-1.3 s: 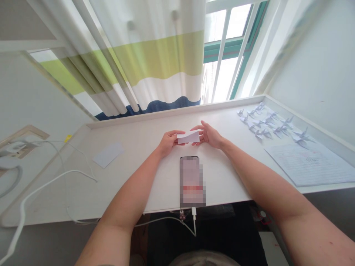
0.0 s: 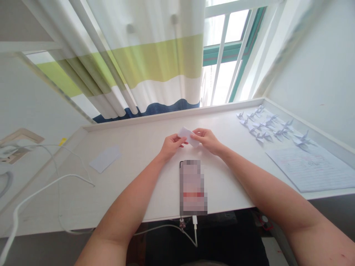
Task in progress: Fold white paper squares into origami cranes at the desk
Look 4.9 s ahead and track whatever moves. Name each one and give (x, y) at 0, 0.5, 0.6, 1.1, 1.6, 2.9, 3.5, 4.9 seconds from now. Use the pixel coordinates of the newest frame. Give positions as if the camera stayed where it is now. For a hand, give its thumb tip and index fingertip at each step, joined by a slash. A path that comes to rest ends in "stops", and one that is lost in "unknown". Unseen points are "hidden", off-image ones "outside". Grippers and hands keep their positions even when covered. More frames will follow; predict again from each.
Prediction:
white origami paper square: (188, 136) (190, 143) (190, 143) (190, 141) (189, 141) (186, 136) stops
left hand: (188, 137)/(186, 138) (190, 138)/(185, 143) (190, 137)/(184, 143) (191, 138)/(187, 144) (190, 137)/(185, 145) (188, 136)/(184, 145) (189, 135)/(186, 141) (187, 134)/(183, 143)
right hand: (190, 134)/(191, 136) (189, 133)/(192, 140) (189, 132)/(191, 139) (189, 131)/(191, 139) (190, 130)/(193, 140) (187, 135)/(192, 146) stops

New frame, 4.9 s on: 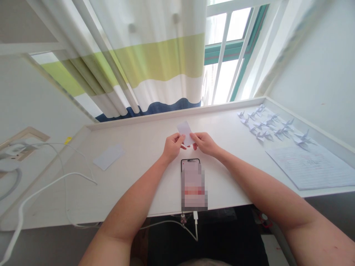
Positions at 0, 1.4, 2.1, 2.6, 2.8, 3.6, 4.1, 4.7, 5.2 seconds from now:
white origami paper square: (186, 133) (188, 133) (190, 139) (188, 139) (188, 140) (191, 142) (188, 140) (188, 136) (186, 134)
left hand: (188, 133)/(185, 142) (184, 132)/(179, 138) (183, 137)/(184, 138) (187, 141)/(184, 129) (190, 140)/(185, 129) (190, 138)/(189, 141) (188, 135)/(186, 142) (188, 133)/(186, 142) (186, 131)/(186, 142)
right hand: (188, 132)/(193, 145) (194, 136)/(194, 133) (197, 134)/(196, 134) (190, 138)/(191, 138) (189, 137)/(189, 139) (192, 131)/(191, 137) (190, 133)/(190, 142) (189, 132)/(194, 145) (189, 133)/(194, 147)

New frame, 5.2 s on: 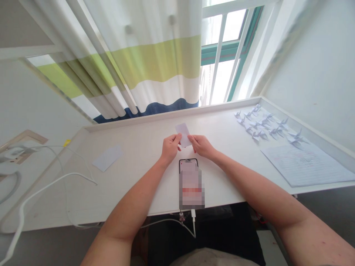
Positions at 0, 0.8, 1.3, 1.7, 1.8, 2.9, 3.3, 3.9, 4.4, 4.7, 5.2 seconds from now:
white origami paper square: (184, 135) (184, 138) (188, 133) (185, 138) (185, 138) (187, 137) (188, 139) (188, 138) (192, 142) stops
left hand: (183, 132)/(183, 143) (189, 138)/(180, 146) (185, 134)/(178, 143) (186, 139)/(180, 136) (186, 138)/(180, 137) (182, 136)/(180, 135) (183, 137)/(180, 134) (188, 138)/(186, 140) (193, 145)/(190, 145) (194, 147)/(191, 144) (193, 142)/(192, 147)
right hand: (186, 134)/(192, 148) (183, 138)/(182, 143) (192, 134)/(191, 133) (187, 138)/(186, 137) (187, 138)/(187, 137) (192, 135)/(192, 132) (193, 131)/(194, 134) (189, 134)/(189, 138) (192, 130)/(189, 135) (192, 130)/(191, 133) (192, 129)/(192, 133)

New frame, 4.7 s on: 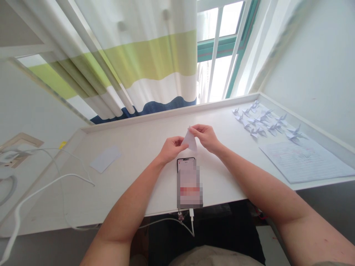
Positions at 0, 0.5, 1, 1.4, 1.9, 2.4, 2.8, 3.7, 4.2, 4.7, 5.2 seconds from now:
white origami paper square: (190, 140) (191, 143) (189, 142) (185, 137) (182, 135) (180, 134) (178, 138) (176, 139) (177, 143) (178, 146) (178, 146)
left hand: (191, 146)/(189, 143) (190, 141)/(189, 146) (189, 139)/(187, 146) (184, 135)/(183, 142) (180, 132)/(180, 139) (178, 131)/(179, 138) (180, 132)/(179, 136) (170, 127)/(172, 132) (173, 130)/(174, 135) stops
right hand: (189, 128)/(189, 132) (189, 128)/(190, 132) (190, 126)/(191, 133) (186, 132)/(188, 140) (184, 135)/(188, 144) (182, 138)/(187, 146) (181, 143)/(188, 150) (183, 140)/(186, 145) (181, 158)/(178, 141) (188, 166)/(177, 145) (188, 163)/(180, 150)

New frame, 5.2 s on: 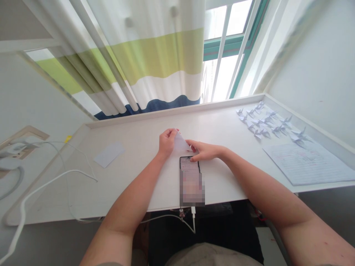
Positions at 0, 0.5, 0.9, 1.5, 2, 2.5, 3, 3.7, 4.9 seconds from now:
right hand: (190, 161)/(182, 148) (190, 160)/(185, 151) (188, 156)/(183, 153) (187, 158)/(183, 152) (187, 155)/(187, 154) (190, 158)/(186, 155) (190, 159)/(184, 154) (194, 159)/(188, 157) (196, 167)/(179, 142)

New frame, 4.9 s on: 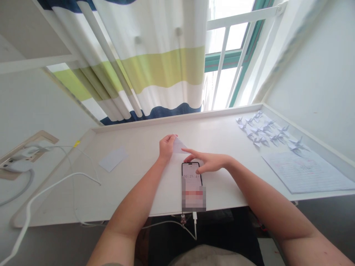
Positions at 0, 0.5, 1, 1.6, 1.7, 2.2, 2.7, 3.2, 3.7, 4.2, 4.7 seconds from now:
white origami paper square: (178, 146) (183, 149) (188, 138) (187, 137) (188, 140) (193, 144) (192, 145) (190, 142) (188, 139) (190, 144) (188, 142)
left hand: (176, 134)/(177, 138) (180, 135)/(181, 138) (190, 141)/(188, 146) (190, 141)/(190, 145) (191, 143)/(189, 147) (195, 145)/(194, 149) (193, 144)/(193, 147) (189, 140)/(190, 144) (190, 141)/(187, 146) (187, 140)/(182, 149) (189, 142)/(186, 141)
right hand: (198, 173)/(182, 148) (190, 145)/(190, 146) (190, 142)/(193, 148) (189, 142)/(193, 149) (189, 143)/(194, 149) (195, 136)/(196, 144) (197, 133)/(200, 146) (199, 133)/(198, 144) (194, 135)/(197, 146) (194, 143)/(194, 146) (192, 139)/(194, 143)

